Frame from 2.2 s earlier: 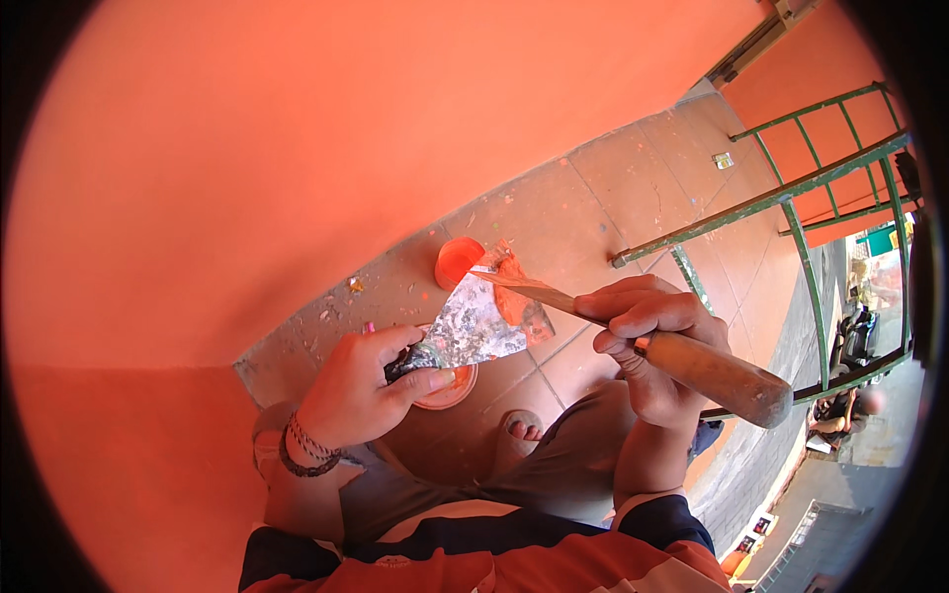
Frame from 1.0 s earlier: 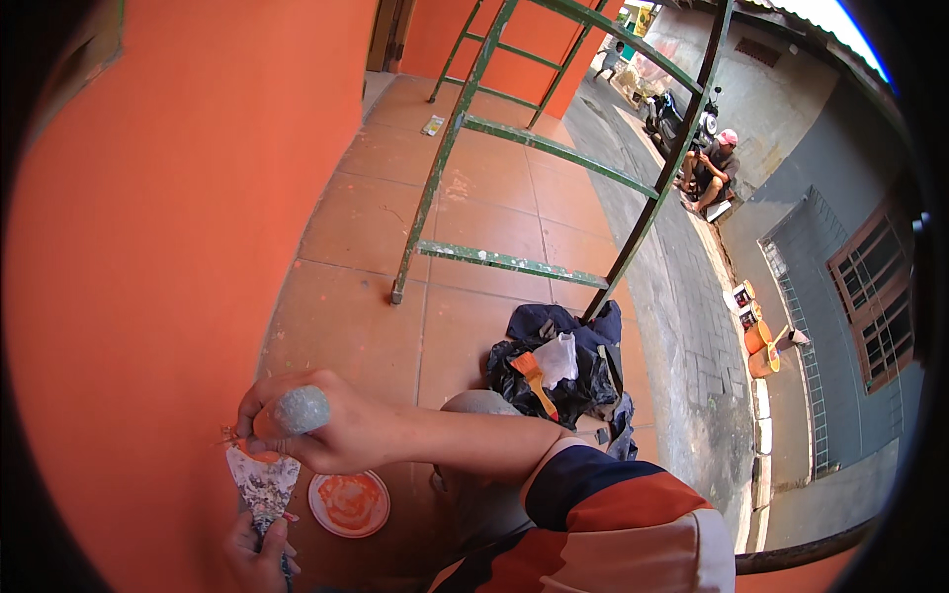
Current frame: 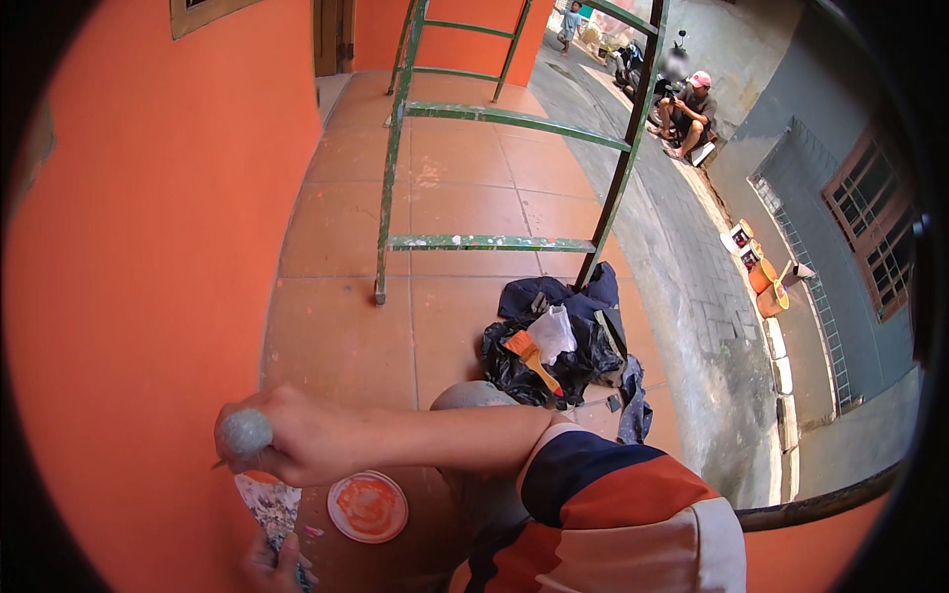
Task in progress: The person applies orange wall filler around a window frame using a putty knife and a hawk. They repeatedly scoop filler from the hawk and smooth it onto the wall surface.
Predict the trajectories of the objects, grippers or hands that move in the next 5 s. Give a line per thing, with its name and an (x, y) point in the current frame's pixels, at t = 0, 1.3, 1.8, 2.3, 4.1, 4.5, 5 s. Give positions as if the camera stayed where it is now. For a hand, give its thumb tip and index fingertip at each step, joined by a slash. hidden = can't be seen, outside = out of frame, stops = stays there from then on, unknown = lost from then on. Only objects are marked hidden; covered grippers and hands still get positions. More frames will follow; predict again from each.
wooden-handled putty knife: (242, 437) (204, 414) (215, 417) (190, 410) (265, 410) (258, 427) (253, 448)
wide crusted scraper with dark blue handle: (277, 525) (282, 496) (281, 502) (281, 495) (284, 508) stops
left hand: (290, 536)/(292, 541) (293, 514)/(294, 530) (295, 523)/(289, 527) (298, 515)/(290, 518) (313, 532)/(300, 517) (310, 529)/(298, 515) (309, 527)/(295, 509)
right hand: (243, 465)/(243, 455) (232, 447)/(235, 433) (215, 421)/(245, 437) (211, 455)/(218, 435) (263, 421)/(264, 406) (256, 443)/(252, 427) (249, 460)/(248, 453)

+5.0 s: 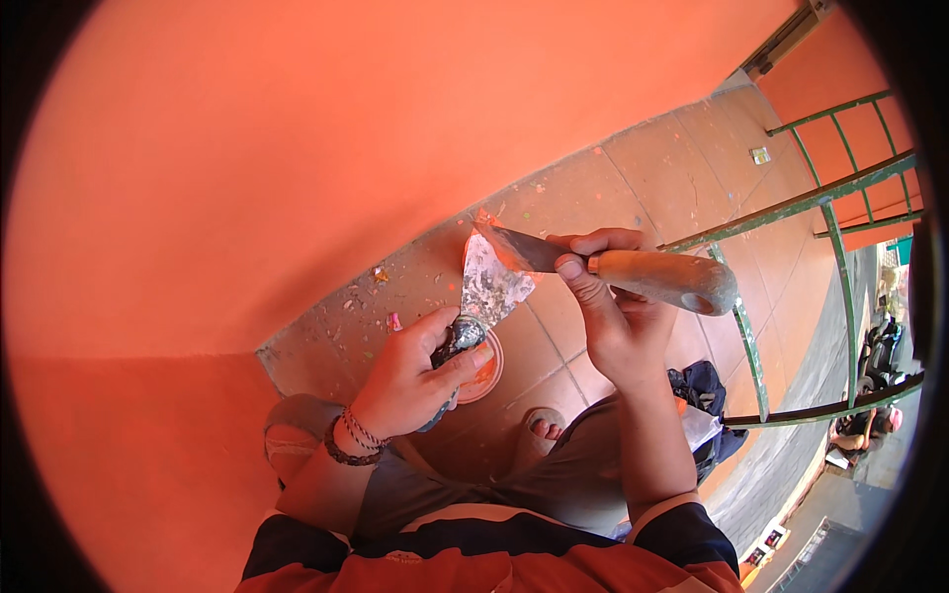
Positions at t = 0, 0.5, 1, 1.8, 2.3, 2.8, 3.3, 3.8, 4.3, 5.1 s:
wooden-handled putty knife: (590, 264) (571, 263) (650, 255) (590, 276) (593, 287) (672, 240) (674, 227) (659, 299) (615, 358) (567, 390)
wide crusted scraper with dark blue handle: (476, 316) (472, 317) (469, 313) (470, 313) (469, 314) (465, 314) (459, 318) (453, 321) (449, 318) (456, 322)
left hand: (486, 353)/(482, 321) (485, 353)/(481, 318) (482, 351)/(479, 327) (480, 353)/(479, 328) (480, 354)/(481, 322) (480, 349)/(474, 324) (474, 362)/(472, 332) (474, 360)/(474, 339) (474, 352)/(472, 335) (485, 357)/(478, 323)
right hand: (568, 264)/(576, 259) (543, 265)/(549, 261) (633, 249)/(644, 244) (559, 278)/(572, 267) (563, 290)/(577, 277) (704, 226)/(690, 217) (695, 219)/(690, 205) (635, 288)/(673, 275) (588, 338)/(624, 342) (539, 353)/(569, 380)

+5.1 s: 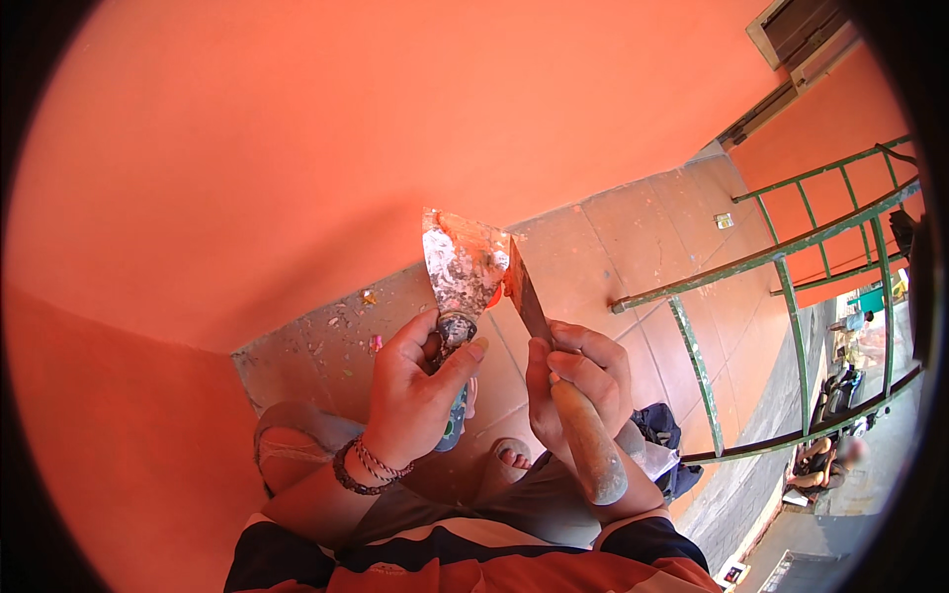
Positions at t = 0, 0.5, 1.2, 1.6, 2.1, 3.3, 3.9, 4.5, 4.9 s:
wooden-handled putty knife: (555, 371) (552, 377) (564, 367) (613, 326) (630, 258) hidden hidden hidden hidden
wide crusted scraper with dark blue handle: (457, 316) (462, 318) (463, 320) (461, 318) (467, 309) (476, 287) (467, 293) (462, 296) (475, 289)
left hand: (482, 346)/(474, 320) (486, 348)/(477, 320) (485, 348)/(476, 321) (485, 347)/(476, 324) (480, 342)/(477, 328) (488, 315)/(485, 306) (481, 321)/(478, 311) (477, 316)/(470, 307) (486, 314)/(479, 304)
right hand: (529, 343)/(559, 356) (529, 344)/(551, 358) (538, 340)/(567, 346) (593, 309)/(624, 304) (670, 251)/(652, 227) unknown

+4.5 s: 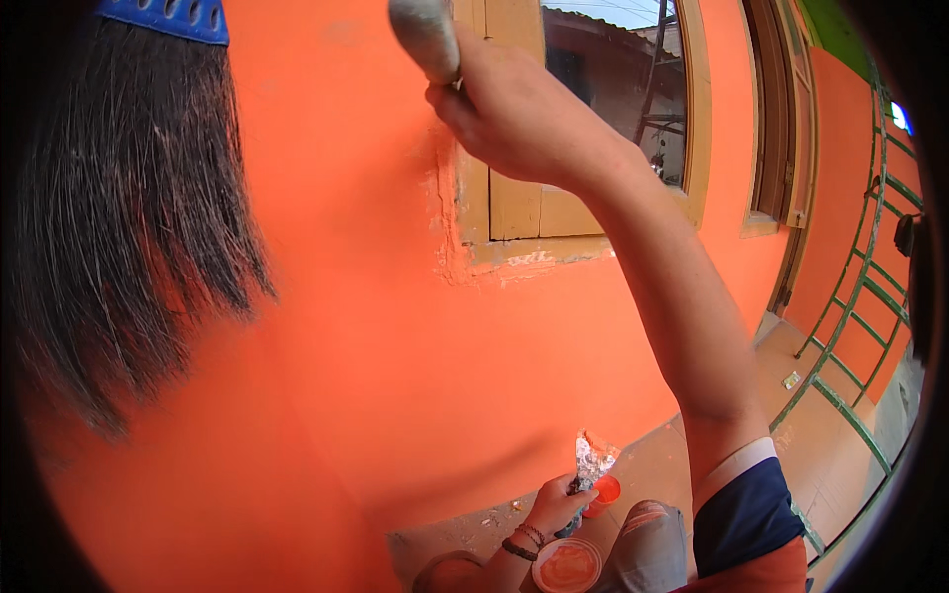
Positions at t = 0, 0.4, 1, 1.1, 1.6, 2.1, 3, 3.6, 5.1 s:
wooden-handled putty knife: (436, 53) (481, 65) (319, 218) (321, 222) (551, 27) (620, 116) (635, 229) (680, 344) (679, 439)
left hand: (594, 489)/(589, 486) (600, 488)/(594, 487) (594, 491)/(588, 491) (593, 493)/(586, 492) (597, 491)/(592, 489) (595, 490)/(590, 489) (595, 492)/(593, 486) (597, 498)/(596, 493) (602, 478)/(600, 468)
right hand: (442, 97)/(451, 89) (457, 94)/(462, 89) (346, 210)/(345, 195) (356, 208)/(356, 193) (515, 39)/(515, 23) (599, 116)/(599, 102) (648, 206)/(634, 227) (692, 330)/(689, 330) (698, 437)/(679, 426)

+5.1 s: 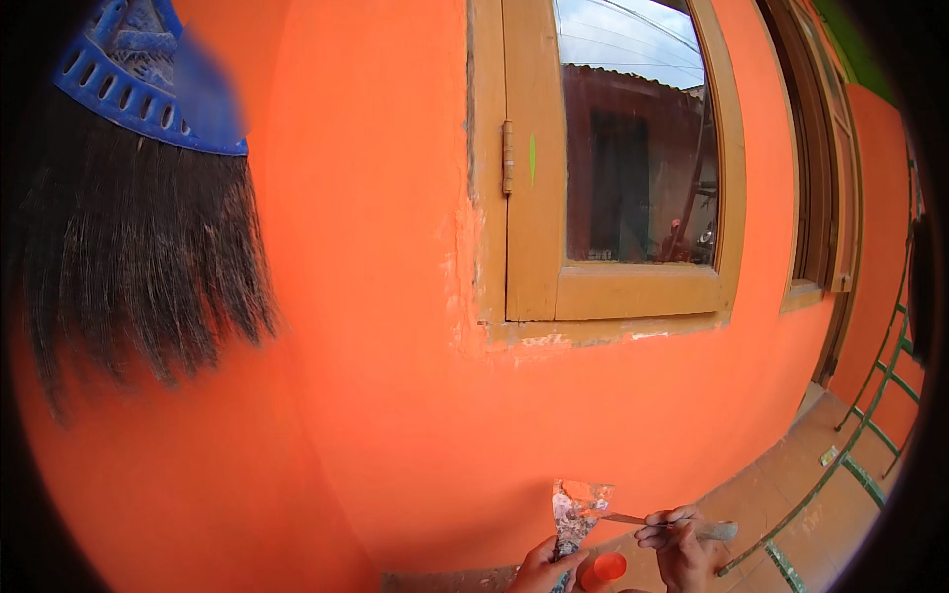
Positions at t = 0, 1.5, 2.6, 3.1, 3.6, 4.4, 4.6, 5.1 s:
wooden-handled putty knife: (667, 526) (666, 334) (364, 143) (387, 144) (382, 135) (391, 153) (371, 163) (388, 172)
wide crusted scraper with dark blue handle: (569, 534) (533, 534) stops
left hand: (585, 553)/(586, 544) (556, 547)/(545, 542) stops
right hand: (686, 527)/(671, 513) (662, 351)/(676, 306) (389, 151)/(386, 136) (366, 161)/(369, 136) (357, 145)/(364, 128) (365, 167)/(371, 146) (345, 175)/(350, 159) (368, 185)/(373, 168)

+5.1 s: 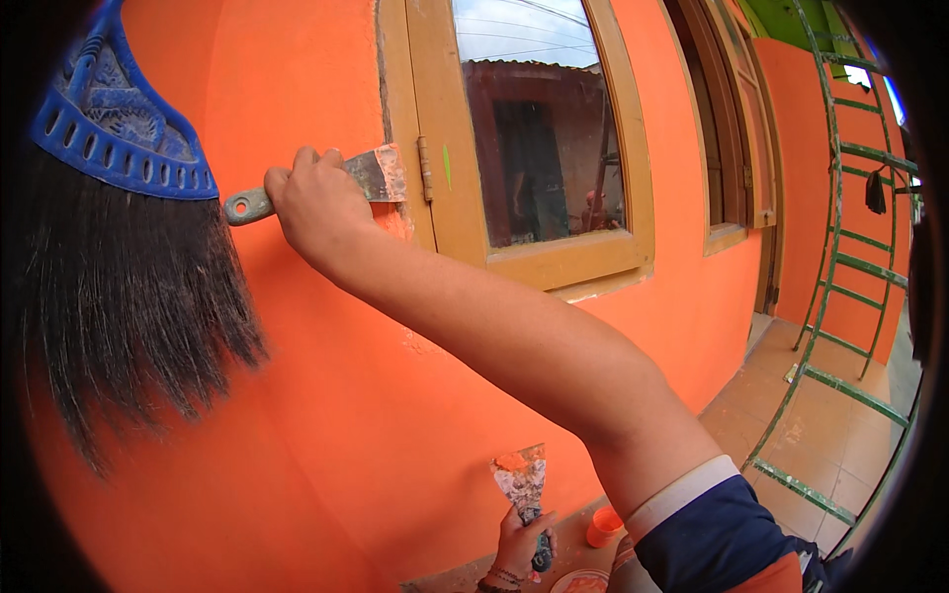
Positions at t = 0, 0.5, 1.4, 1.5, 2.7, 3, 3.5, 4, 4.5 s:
wooden-handled putty knife: (319, 188) (318, 188) (333, 202) (335, 201) (337, 190) (324, 193) (341, 212) (348, 200) (564, 198)
right hand: (302, 204)/(304, 187) (300, 202)/(304, 184) (317, 217)/(314, 196) (324, 216)/(322, 195) (339, 204)/(331, 186) (341, 205)/(324, 183) (353, 228)/(338, 204) (358, 219)/(349, 196) (565, 183)/(568, 181)

